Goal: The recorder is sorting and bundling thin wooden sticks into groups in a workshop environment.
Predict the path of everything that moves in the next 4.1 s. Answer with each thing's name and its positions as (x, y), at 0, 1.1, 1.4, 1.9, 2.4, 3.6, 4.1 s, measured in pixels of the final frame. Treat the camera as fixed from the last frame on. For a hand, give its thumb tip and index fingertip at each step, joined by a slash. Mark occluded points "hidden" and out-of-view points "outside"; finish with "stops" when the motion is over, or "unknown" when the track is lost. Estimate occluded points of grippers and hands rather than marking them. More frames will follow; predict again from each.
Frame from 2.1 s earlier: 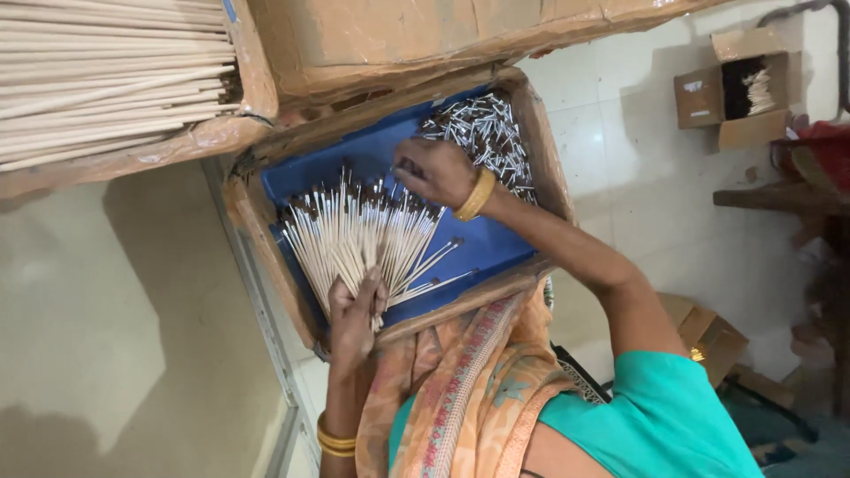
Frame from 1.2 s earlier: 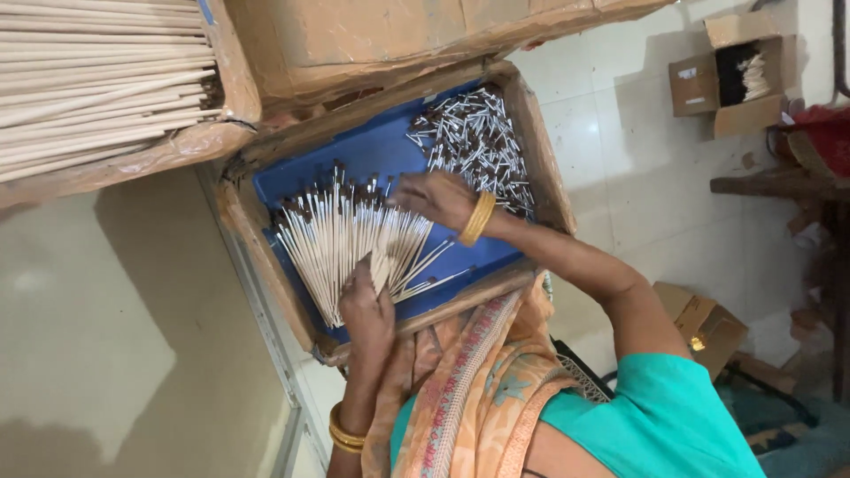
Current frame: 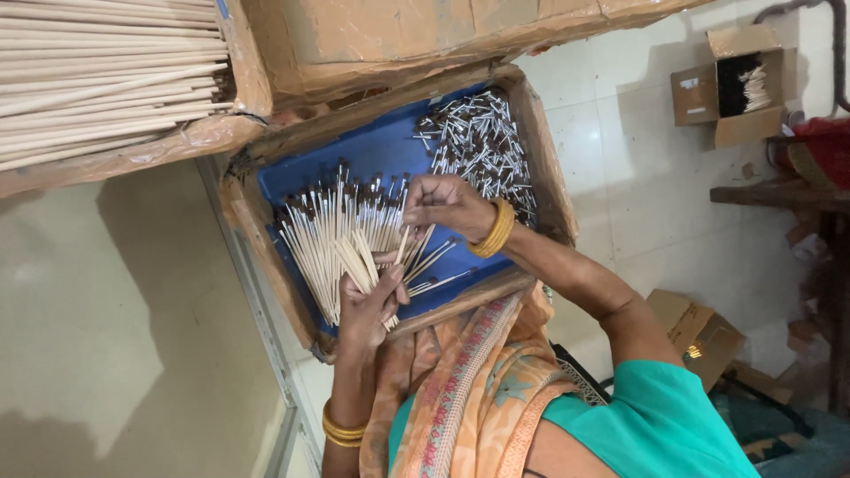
left hand: (396, 270)/(397, 256) (386, 273)/(390, 256) (398, 272)/(402, 259) (372, 298)/(369, 271) (383, 274)/(383, 253) (372, 282)/(368, 265) (369, 276)/(377, 263)
right hand: (412, 215)/(413, 216) (414, 204)/(411, 205) (417, 222)/(417, 223) (424, 169)/(422, 153) (404, 192)/(404, 191) (432, 147)/(453, 151) (424, 154)/(422, 141)

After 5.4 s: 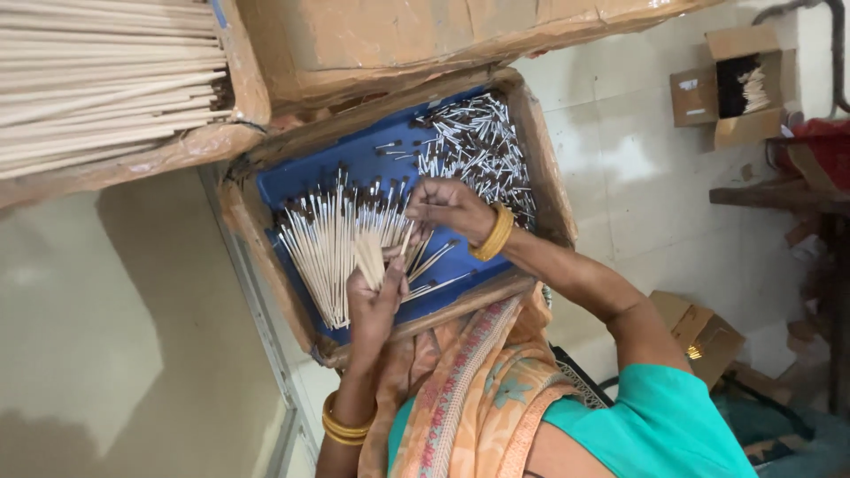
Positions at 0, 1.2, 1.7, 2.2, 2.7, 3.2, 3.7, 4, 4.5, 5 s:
handful of bare wooden sticks: (372, 263) (365, 267) (384, 276) (354, 270) (361, 268) (365, 276) (349, 267) (362, 265) (360, 278) (360, 272)
left hand: (399, 265)/(401, 250) (389, 271)/(398, 257) (396, 276)/(400, 262) (367, 276)/(375, 262) (386, 270)/(394, 254) (368, 284)/(363, 256) (370, 271)/(370, 248) (380, 271)/(388, 255) (367, 280)/(372, 265) (382, 275)/(385, 258)
right hand: (414, 211)/(415, 216) (413, 206)/(413, 207) (409, 213)/(409, 217) (409, 166)/(389, 147) (410, 197)/(408, 199) (376, 178)/(381, 167) (387, 186)/(391, 180) (403, 208)/(401, 209) (428, 163)/(423, 155) (408, 190)/(408, 188)

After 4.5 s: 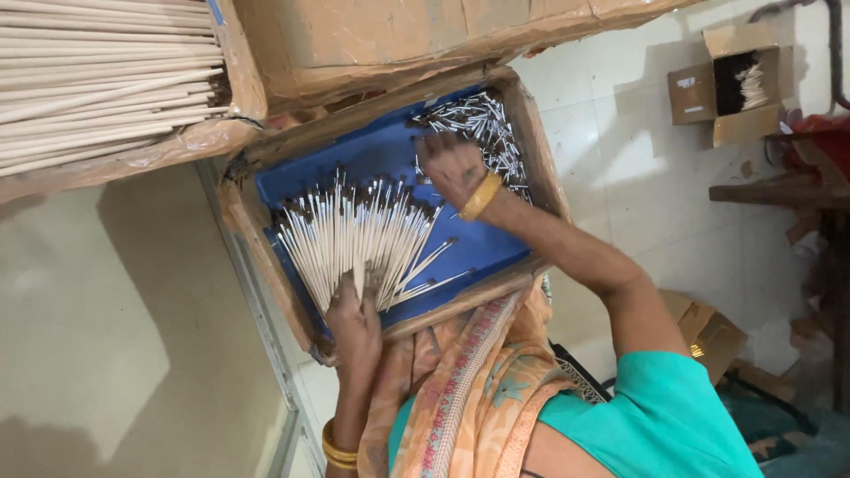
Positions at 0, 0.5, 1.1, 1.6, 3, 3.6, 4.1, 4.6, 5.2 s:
handful of bare wooden sticks: (360, 279) (360, 273) (377, 271) (348, 279) (357, 274) (378, 270) (364, 271) (358, 270) (388, 264)
left hand: (367, 280)/(372, 266) (382, 276)/(385, 258) (395, 268)/(398, 253) (361, 283)/(368, 273) (368, 278)/(375, 280) (394, 273)/(401, 263) (371, 280)/(369, 266) (373, 273)/(372, 253) (394, 272)/(411, 261)
right hand: (427, 165)/(421, 157) (407, 191)/(407, 190) (408, 214)/(409, 214) (412, 151)/(411, 145) (418, 155)/(415, 136) (418, 218)/(419, 219) (440, 174)/(425, 162) (406, 173)/(405, 168) (417, 206)/(418, 211)

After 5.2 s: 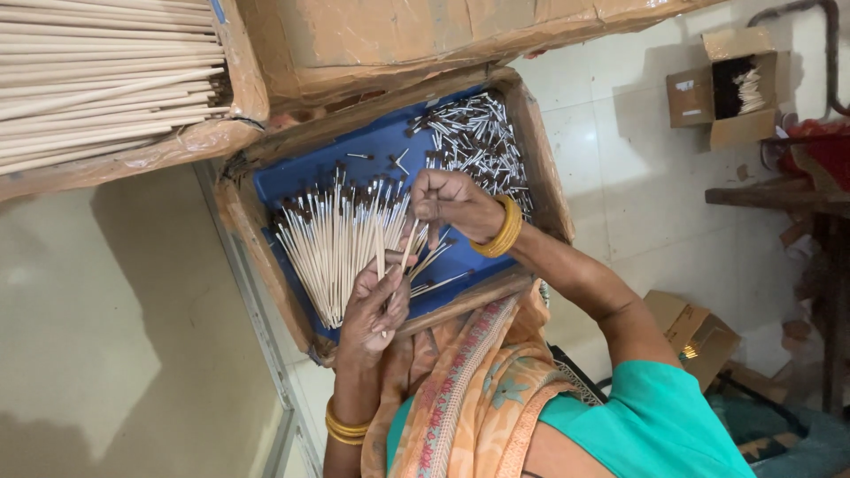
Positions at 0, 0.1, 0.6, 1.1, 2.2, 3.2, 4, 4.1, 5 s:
handful of bare wooden sticks: (389, 263) (389, 264) (381, 280) (380, 265) (376, 271) (378, 274) (347, 271) (348, 269) (392, 257)
left hand: (395, 270)/(413, 260) (397, 268)/(409, 258) (370, 274)/(371, 263) (381, 272)/(385, 250) (387, 273)/(398, 260) (397, 269)/(402, 255) (352, 284)/(353, 268) (352, 279)/(352, 260) (378, 273)/(388, 256)
right hand: (419, 205)/(420, 210) (421, 214)/(421, 217) (416, 175)/(414, 165) (396, 196)/(396, 196) (419, 205)/(421, 209) (417, 218)/(421, 220) (371, 162)/(355, 145) (365, 166)/(364, 155) (412, 202)/(407, 206)

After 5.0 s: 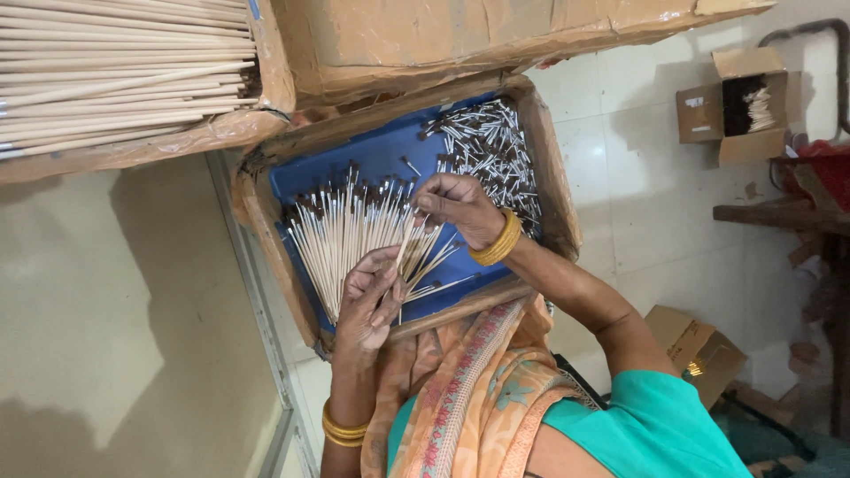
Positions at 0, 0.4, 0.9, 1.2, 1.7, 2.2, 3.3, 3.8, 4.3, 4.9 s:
handful of bare wooden sticks: (402, 252) (409, 251) (413, 251) (420, 250) (414, 246) (415, 250) hidden hidden hidden hidden
brush tip with metal ferrule: (416, 210) (425, 217) (426, 219) (433, 221) (418, 208) hidden hidden hidden hidden hidden
left hand: (388, 268)/(399, 252) (394, 268)/(405, 255) (404, 262)/(409, 244) (405, 273)/(413, 256) (407, 256)/(408, 235) (420, 249)/(429, 253) (493, 387)/(477, 345) unknown
right hand: (425, 199)/(420, 203) (429, 208)/(429, 212) (426, 210)/(428, 214) (435, 210)/(433, 208) (422, 199)/(427, 199) (416, 216)/(430, 215) (526, 144)/(553, 114) (528, 132)/(561, 97) (521, 138)/(553, 106) (489, 152)/(511, 127)

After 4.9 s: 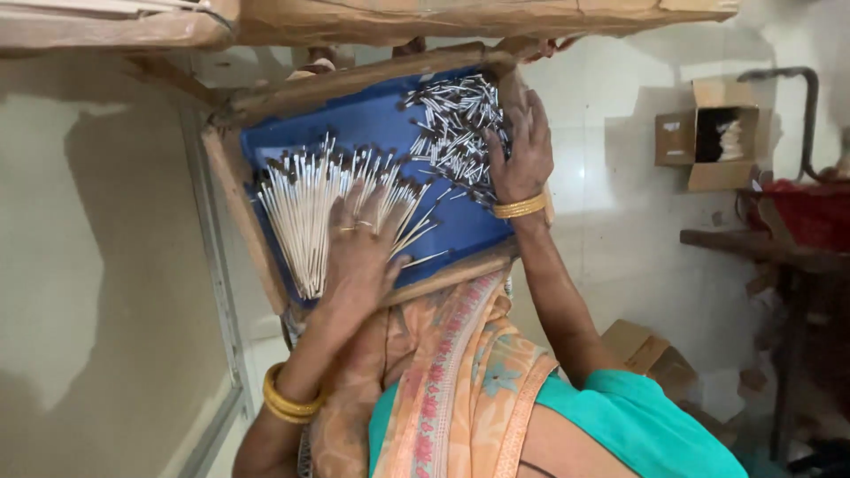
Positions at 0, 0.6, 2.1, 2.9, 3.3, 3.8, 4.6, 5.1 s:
bundle of wooden paintbrushes: (332, 212) (352, 197) (354, 175) (369, 186) (386, 160) outside outside outside
left hand: (402, 250)/(398, 201) (364, 234)/(325, 188) (376, 212)/(358, 170) (377, 195)/(340, 140) (371, 190)/(341, 145) outside outside outside
right hand: (488, 130)/(512, 105) (430, 240)/(418, 226) (354, 203)/(350, 179) (360, 200)/(342, 150) (361, 194)/(347, 141) outside outside outside

